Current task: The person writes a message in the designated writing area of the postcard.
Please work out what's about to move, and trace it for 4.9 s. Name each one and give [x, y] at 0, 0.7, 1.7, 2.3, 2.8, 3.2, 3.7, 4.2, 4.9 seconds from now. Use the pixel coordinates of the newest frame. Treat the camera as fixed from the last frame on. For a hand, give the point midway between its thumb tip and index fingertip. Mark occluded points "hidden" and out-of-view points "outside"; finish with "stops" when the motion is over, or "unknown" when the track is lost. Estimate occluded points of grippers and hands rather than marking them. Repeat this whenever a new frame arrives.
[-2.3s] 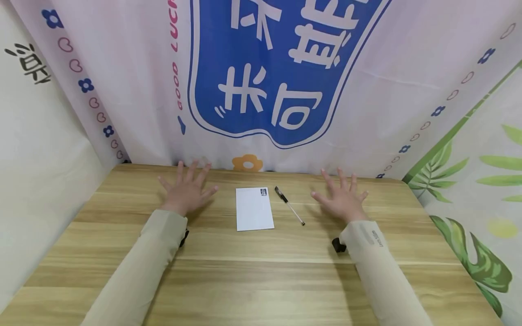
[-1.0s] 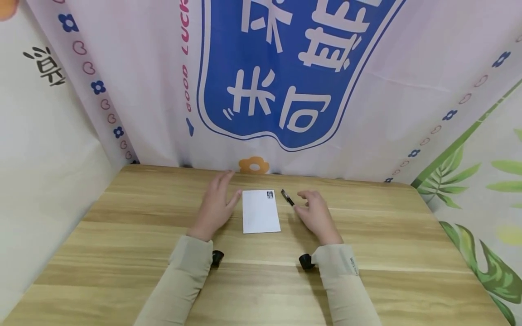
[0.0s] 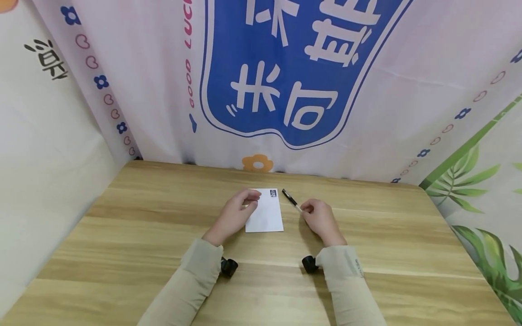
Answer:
clear ballpoint pen with black grip: [297, 206] [278, 207] [276, 202] [281, 195] [286, 196] [291, 200] stops
pen cap with black clip: [285, 193] [263, 195] [257, 194] [257, 192] [262, 194] [266, 197] [269, 199] [270, 201] [271, 205]
left hand: [252, 198] [252, 197] [244, 191] [245, 191] [250, 193] [255, 196] [259, 199] [262, 205] [260, 211]
right hand: [295, 210] [279, 212] [277, 208] [280, 197] [274, 195] stops

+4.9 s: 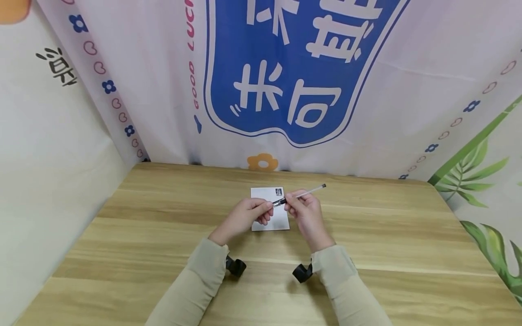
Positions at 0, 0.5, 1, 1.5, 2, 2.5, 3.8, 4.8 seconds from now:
clear ballpoint pen with black grip: [299, 196] [298, 196] [305, 192] [334, 183] [330, 186] [327, 187] [321, 191] [320, 190]
pen cap with black clip: [276, 204] [276, 206] [272, 208] [260, 198] [239, 190] [224, 188] [215, 201] [215, 203]
left hand: [265, 210] [266, 214] [262, 212] [251, 206] [233, 199] [218, 196] [204, 206] [237, 201]
right hand: [279, 195] [280, 197] [290, 191] [314, 181] [311, 183] [307, 186] [300, 190] [300, 189]

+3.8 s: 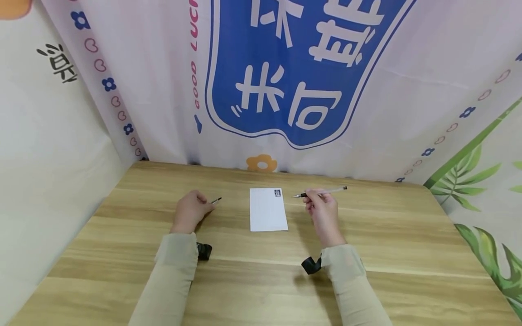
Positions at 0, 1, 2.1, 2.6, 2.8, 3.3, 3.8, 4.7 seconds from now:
clear ballpoint pen with black grip: [321, 192] [319, 191] [309, 196] [298, 196] [293, 192] [282, 184] [276, 185] [275, 186]
left hand: [204, 206] [237, 202] [246, 215] stops
right hand: [299, 191] [300, 190] [289, 195] [279, 196] [273, 193] [264, 186] [257, 185] [257, 186]

